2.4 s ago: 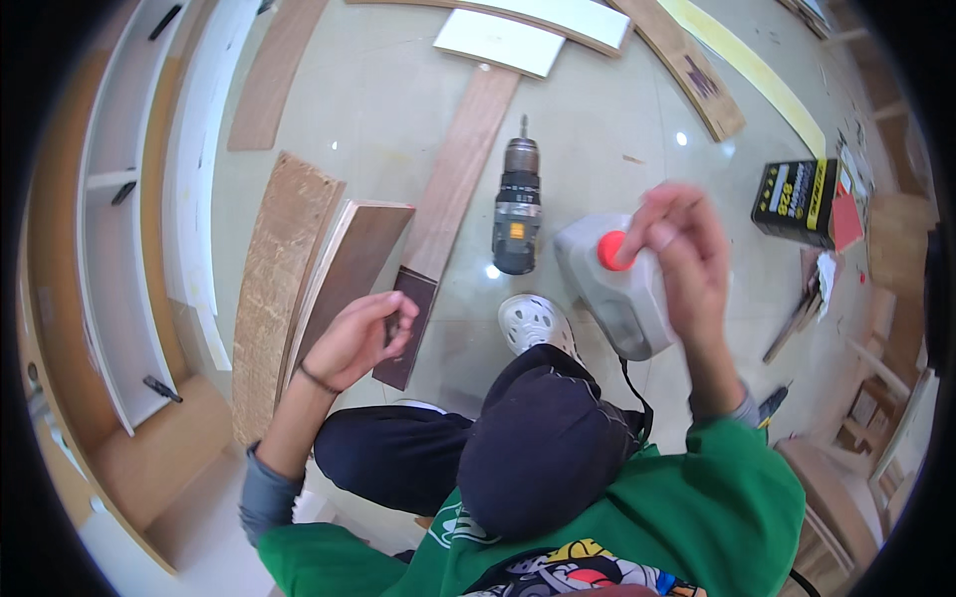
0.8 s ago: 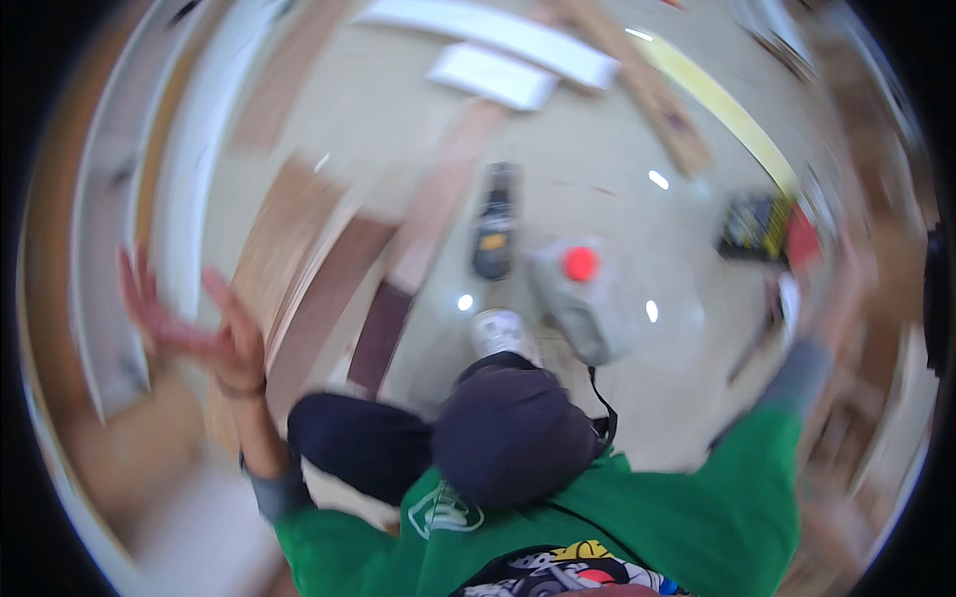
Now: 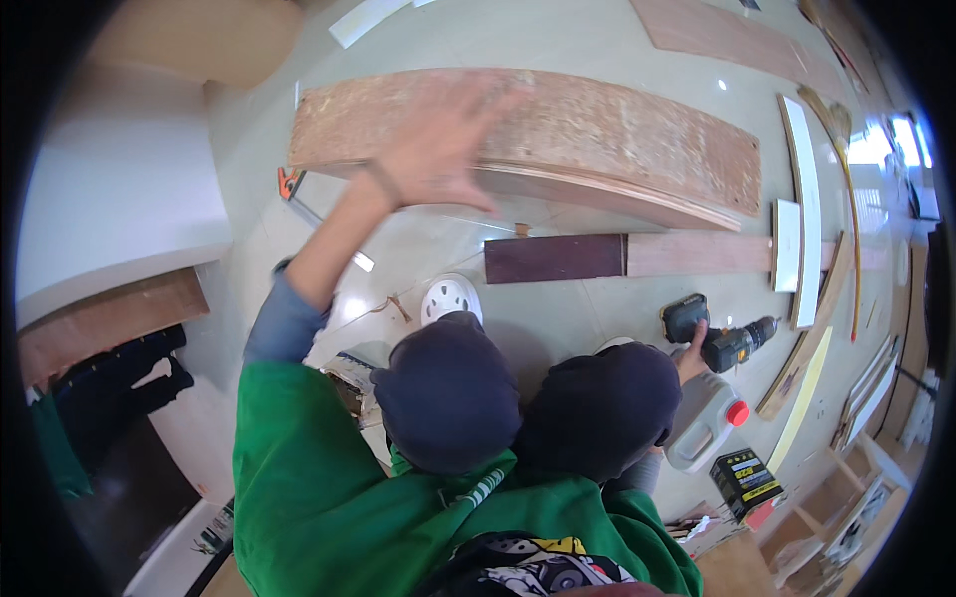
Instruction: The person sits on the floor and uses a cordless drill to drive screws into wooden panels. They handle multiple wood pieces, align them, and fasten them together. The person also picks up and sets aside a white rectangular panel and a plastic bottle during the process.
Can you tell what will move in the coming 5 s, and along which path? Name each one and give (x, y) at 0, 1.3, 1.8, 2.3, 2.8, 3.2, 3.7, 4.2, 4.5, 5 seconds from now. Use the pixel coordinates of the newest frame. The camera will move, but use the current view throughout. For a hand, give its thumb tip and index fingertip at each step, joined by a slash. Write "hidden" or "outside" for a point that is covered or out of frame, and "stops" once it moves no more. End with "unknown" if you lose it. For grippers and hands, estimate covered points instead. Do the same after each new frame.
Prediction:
grey and black cordless drill: (723, 342) (664, 229) (462, 114) (322, 214) (327, 213) (322, 210) (318, 212) (331, 197) (302, 206) (300, 206)
left hand: (491, 199)/(523, 89) (435, 149)/(406, 48) (288, 175)/(320, 139) (314, 236)/(316, 218) (298, 213)/(309, 188) (307, 174)/(337, 151) (321, 162)/(343, 152) (323, 160)/(345, 151) (323, 160)/(344, 153) (335, 155)/(352, 151)
right hand: (700, 325)/(713, 330) (685, 262)/(704, 209) (524, 156)/(531, 136) (417, 254)/(403, 214) (407, 259)/(396, 226) (366, 249)/(357, 201) (339, 255)/(347, 198) (367, 233)/(345, 192) (310, 244)/(313, 203) (314, 235)/(299, 199)

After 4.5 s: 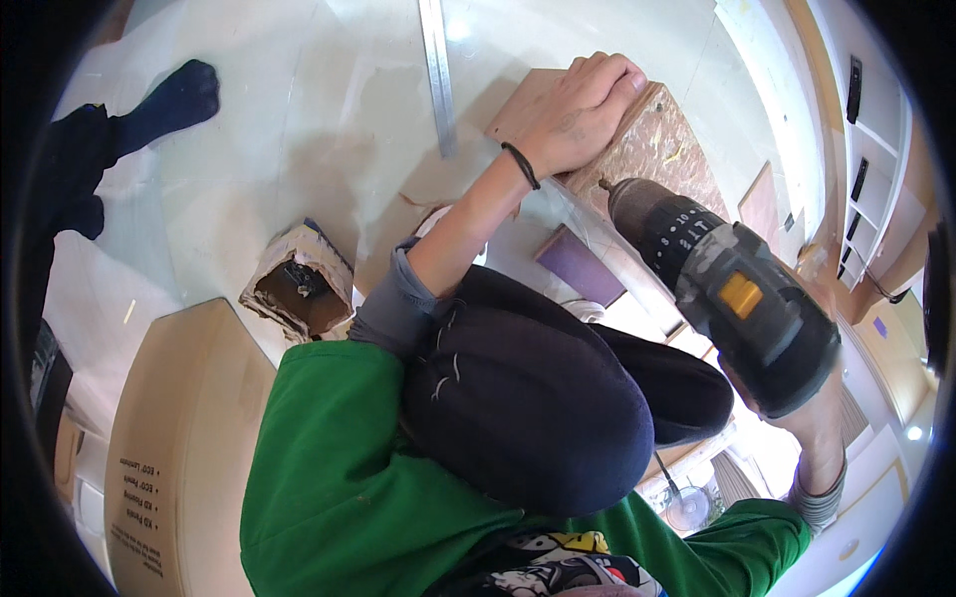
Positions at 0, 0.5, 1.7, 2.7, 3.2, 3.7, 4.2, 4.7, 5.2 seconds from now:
grey and black cordless drill: (732, 294) (725, 275) (770, 253) (784, 282) (797, 283) (802, 212) (801, 198) (800, 164) (798, 180)
left hand: (637, 79)/(631, 81) (636, 80)/(627, 81) (631, 64)/(628, 65) (613, 203)/(637, 158) (614, 185)/(623, 168) (622, 25)/(628, 45) (661, 46)/(650, 72) (667, 51)/(649, 71) (679, 58)/(664, 76)
right hand: (719, 359)/(734, 302) (720, 345)/(736, 280) (744, 307)/(751, 264) (751, 334)/(761, 287) (762, 343)/(765, 304) (771, 240)/(766, 230) (771, 236)/(769, 221) (805, 228)/(815, 164) (808, 222)/(809, 164)

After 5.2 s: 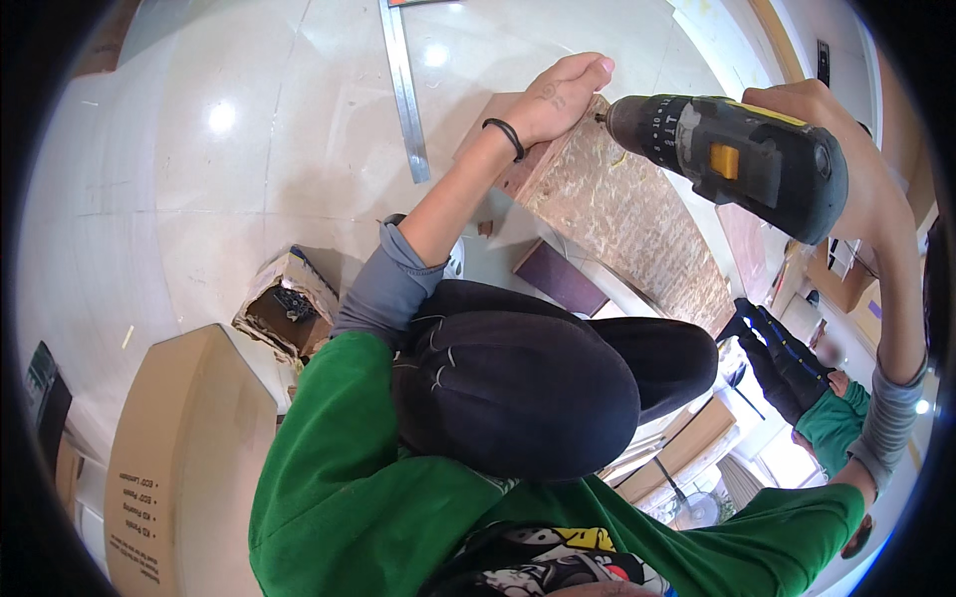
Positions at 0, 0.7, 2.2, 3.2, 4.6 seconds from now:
grey and black cordless drill: (741, 161) (756, 138) (781, 154) (696, 408) (587, 404)
long plywood strip with one white face: (633, 221) (633, 221) (633, 221) (644, 210) (702, 374)
left hand: (612, 62)/(606, 84) (610, 53)/(601, 82) (638, 128)/(630, 103) (655, 87)/(593, 98) (720, 413)/(727, 399)
right hand: (755, 203)/(752, 144) (779, 208)/(770, 129) (786, 213)/(792, 170) (679, 406)/(683, 402) (573, 412)/(582, 404)

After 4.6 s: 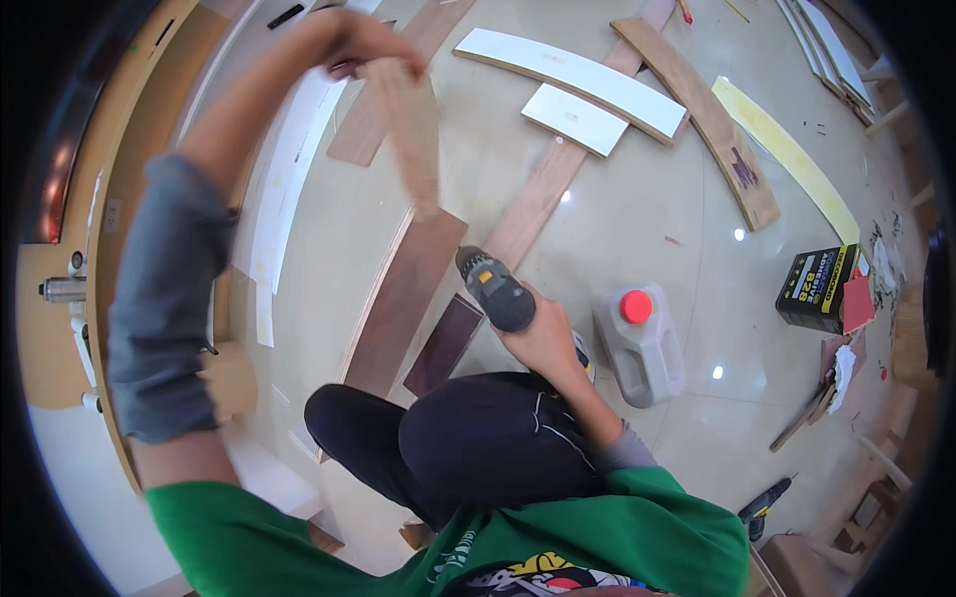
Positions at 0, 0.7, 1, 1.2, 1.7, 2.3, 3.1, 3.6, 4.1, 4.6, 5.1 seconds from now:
grey and black cordless drill: (499, 293) (498, 303) (499, 299) (513, 310) (559, 236) (509, 171) (418, 83) (438, 51) (224, 70) (162, 38) (136, 72)
long plywood strip with one white face: (409, 137) (538, 150) (527, 141) (508, 113) stops
L-shaped plywood panel assembly: (397, 306) (397, 306) (397, 306) (397, 306) (397, 306) (395, 352) (277, 286) (252, 200) (267, 182) (258, 174) (254, 169)
left hand: (413, 77)/(395, 87) (618, 181)/(603, 179) (609, 140)/(596, 145) (560, 23)/(558, 36) (192, 374)/(201, 370) (291, 422)/(317, 399) (148, 272)/(171, 258) (163, 186)/(196, 194) (174, 211)/(223, 238) (186, 168)/(226, 198) (193, 145)/(226, 185)
right hand: (496, 320)/(507, 295) (506, 332)/(510, 302) (512, 326)/(522, 295) (512, 327)/(519, 296) (539, 251)/(542, 249) (493, 192)/(505, 177) (403, 110)/(426, 85) (398, 113)/(422, 103) (124, 171)/(208, 110) (125, 92)/(138, 91) (99, 124)/(126, 108)

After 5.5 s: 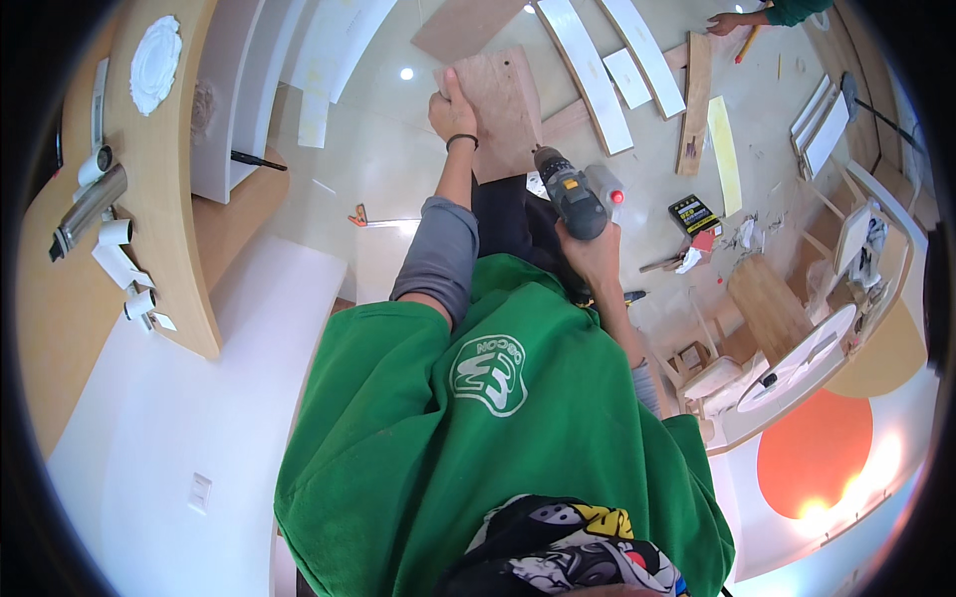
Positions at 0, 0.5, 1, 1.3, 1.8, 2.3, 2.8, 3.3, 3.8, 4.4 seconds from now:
grey and black cordless drill: (574, 200) (575, 209) (568, 204) (576, 207) (575, 214) (578, 210) (582, 215) (584, 214) (584, 219) (586, 223)
L-shaped plywood panel assembly: (496, 113) (511, 116) (512, 118) (515, 114) (516, 108) (525, 111) (528, 112) (529, 103) stops
left hand: (449, 70)/(455, 98) (464, 69)/(468, 97) (455, 90)/(469, 112) (456, 94)/(470, 117) (457, 93)/(463, 116) (444, 80)/(466, 102) (446, 83)/(469, 109) (416, 103)/(420, 101) (544, 156)/(553, 135) (560, 163)/(570, 158)
right hand: (559, 224)/(570, 210) (569, 234)/(583, 218) (569, 235)/(587, 216) (581, 232)/(598, 211) (597, 226)/(603, 207) (605, 212)/(606, 197) (601, 230)/(608, 209) (603, 235)/(611, 211) (603, 241)/(614, 215) (601, 247)/(613, 219)

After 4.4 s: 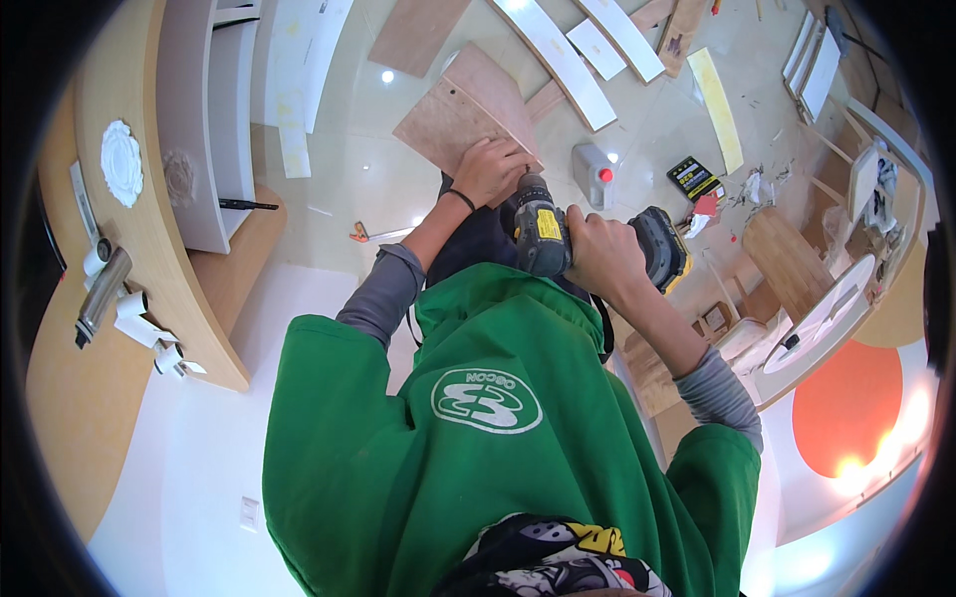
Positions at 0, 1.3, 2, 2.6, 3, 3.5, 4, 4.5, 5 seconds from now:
grey and black cordless drill: (548, 233) (598, 213) (488, 152) (489, 137) (482, 129) (499, 119) (497, 111) (501, 111) (509, 117)
L-shaped plywood panel assembly: (469, 113) (479, 124) (458, 108) (464, 92) (459, 99) (456, 115) (461, 123) stops
left hand: (521, 168)/(530, 161) (463, 115)/(459, 121) (455, 74)/(449, 91) (464, 76)/(456, 97) (472, 82)/(460, 104) (486, 80)/(466, 102) (493, 83)/(472, 101) stops
right hand: (567, 255)/(576, 224) (578, 240)/(590, 217) (491, 186)/(511, 138) (514, 164)/(516, 120) (525, 131)/(511, 99) (541, 120)/(520, 86) (534, 103)/(519, 76) (535, 112)/(527, 84) (543, 119)/(535, 86)

